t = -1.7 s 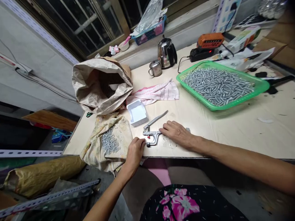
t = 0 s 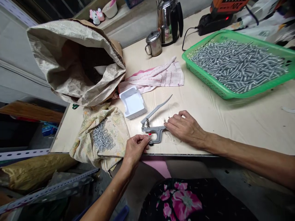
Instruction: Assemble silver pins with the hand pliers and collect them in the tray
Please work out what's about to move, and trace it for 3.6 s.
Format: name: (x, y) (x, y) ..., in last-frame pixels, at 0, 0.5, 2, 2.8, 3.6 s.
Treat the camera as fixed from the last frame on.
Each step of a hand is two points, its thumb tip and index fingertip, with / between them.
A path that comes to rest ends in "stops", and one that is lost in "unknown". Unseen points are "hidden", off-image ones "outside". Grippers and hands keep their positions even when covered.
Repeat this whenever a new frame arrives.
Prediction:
silver hand pliers: (156, 127) (157, 127) (158, 129) (169, 124) (157, 131)
left hand: (153, 137)/(149, 140) (153, 137)/(150, 140) (152, 138)/(151, 144) (168, 128)/(164, 121) (139, 144)/(139, 135)
right hand: (168, 124)/(169, 128) (170, 123)/(170, 128) (167, 132)/(163, 115) (175, 126)/(176, 120) (170, 132)/(164, 121)

